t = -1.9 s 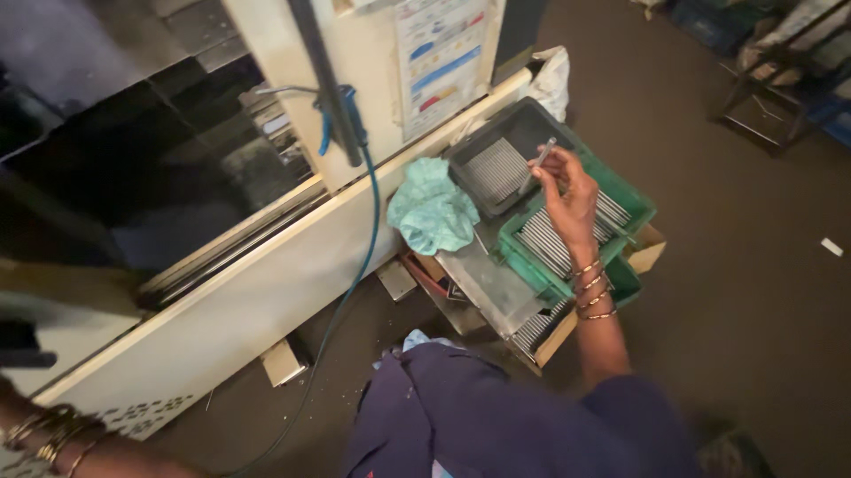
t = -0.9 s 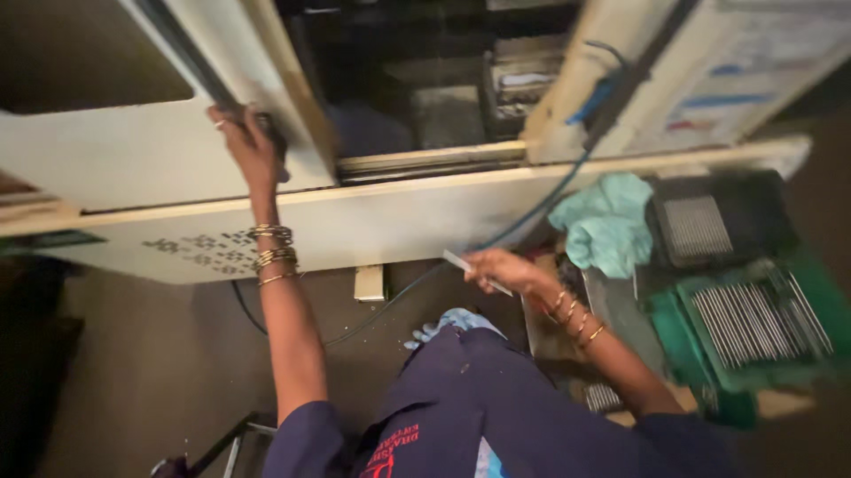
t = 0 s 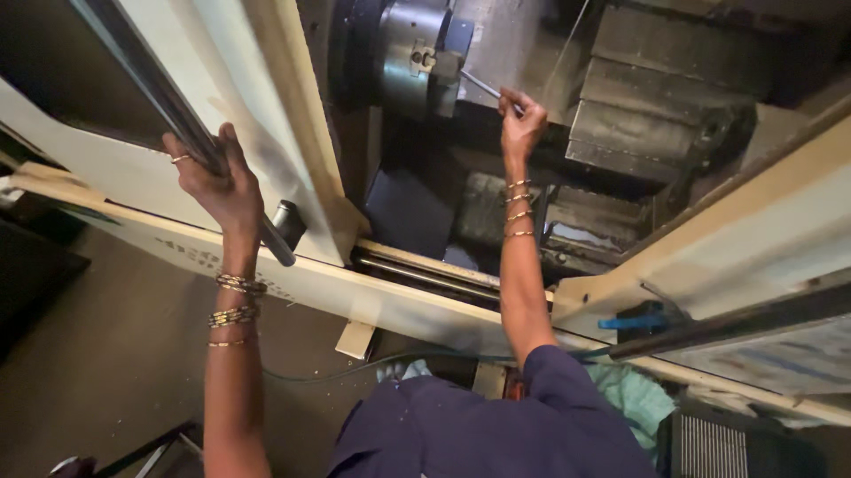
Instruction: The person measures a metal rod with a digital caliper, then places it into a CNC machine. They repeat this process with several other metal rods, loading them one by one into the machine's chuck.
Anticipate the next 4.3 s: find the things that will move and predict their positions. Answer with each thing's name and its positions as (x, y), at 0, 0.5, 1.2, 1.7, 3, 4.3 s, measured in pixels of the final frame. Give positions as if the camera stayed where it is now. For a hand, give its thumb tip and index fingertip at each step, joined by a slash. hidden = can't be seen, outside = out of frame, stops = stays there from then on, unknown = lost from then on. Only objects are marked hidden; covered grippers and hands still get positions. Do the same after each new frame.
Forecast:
thin steel rod: (489, 90) (496, 86) (497, 78) (480, 72) (472, 71) (451, 90)
cream sliding machine door with window and bar handle: (166, 126) (149, 136) (155, 146) (162, 149) (162, 153) (235, 145)
left hand: (225, 124)/(211, 139) (228, 127)/(213, 144) (230, 126)/(201, 123) (235, 126)/(218, 139) (233, 128)/(217, 142) (223, 148)/(216, 177)
right hand: (501, 85)/(503, 75) (507, 83)/(506, 75) (511, 71)/(513, 62) (507, 60)/(515, 47) (482, 59)/(484, 61) (719, 386)/(743, 393)

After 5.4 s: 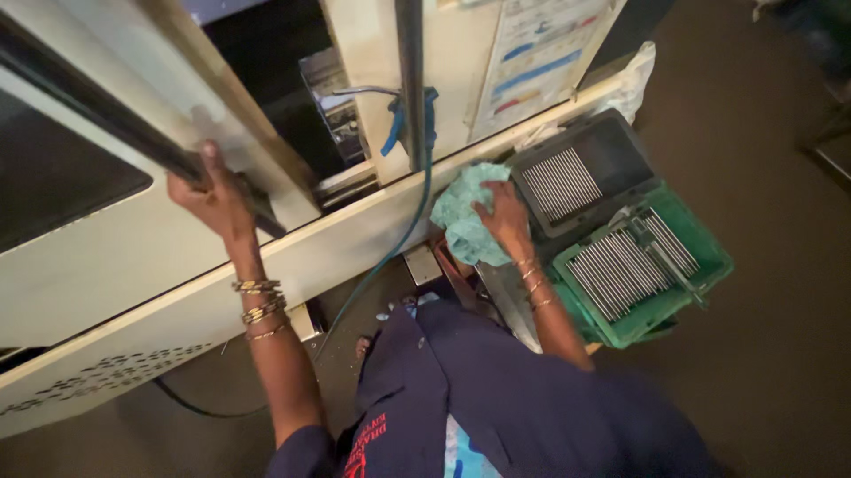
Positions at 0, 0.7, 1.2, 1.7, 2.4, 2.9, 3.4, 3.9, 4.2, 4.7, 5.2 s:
thin steel rod: hidden hidden (514, 248) (402, 289) (393, 281) (385, 272) (362, 258) (435, 250) (453, 282) (385, 271) (396, 244)
mint green cloth rag: (471, 214) (471, 214) (471, 214) (479, 205) (377, 283) (410, 305) (421, 305) (422, 281) (492, 243) (494, 230) (495, 224)
cream sliding machine door with window and bar handle: (133, 206) (191, 156) (149, 176) stops
left hand: (207, 142)/(217, 166) (336, 113)/(331, 135) (440, 226)/(412, 207) (392, 265)/(398, 259) (438, 270)/(435, 258) (378, 259)/(384, 251) (351, 244)/(379, 241) (444, 287)/(437, 245) (453, 288)/(439, 255) (370, 251)/(402, 245) (385, 236)/(418, 228)
right hand: (476, 202)/(485, 183) (515, 248)/(525, 231) (504, 266)/(508, 245) (453, 238)/(467, 205) (416, 286)/(420, 247) (418, 275)/(404, 253) (430, 270)/(432, 284) (456, 247)/(448, 264) (536, 201)/(571, 181) (461, 251)/(486, 223) (474, 226)/(488, 200)

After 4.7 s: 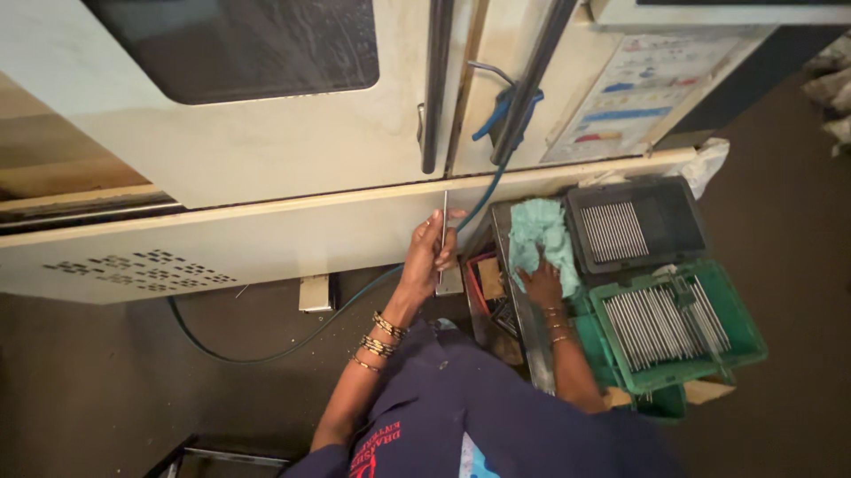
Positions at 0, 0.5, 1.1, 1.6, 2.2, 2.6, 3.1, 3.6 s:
thin steel rod: (443, 236) (467, 208) (456, 187) (408, 189) (398, 197) (401, 196) (400, 170) (389, 182)
mint green cloth rag: (541, 244) (545, 238) (546, 233) (536, 221) stops
left hand: (437, 213)/(464, 219) (461, 197)/(489, 201) (448, 168)/(469, 208) (393, 155)/(417, 197) (393, 162)/(407, 201) (386, 164)/(411, 193) (397, 177)/(412, 172) (395, 186)/(404, 188)
right hand: (504, 257)/(533, 239) (523, 237)/(542, 220) (507, 214)/(514, 202) (459, 203)/(463, 191) (397, 161)/(391, 135) (404, 136)/(396, 136) (408, 168)/(400, 138) (448, 98)/(455, 72)

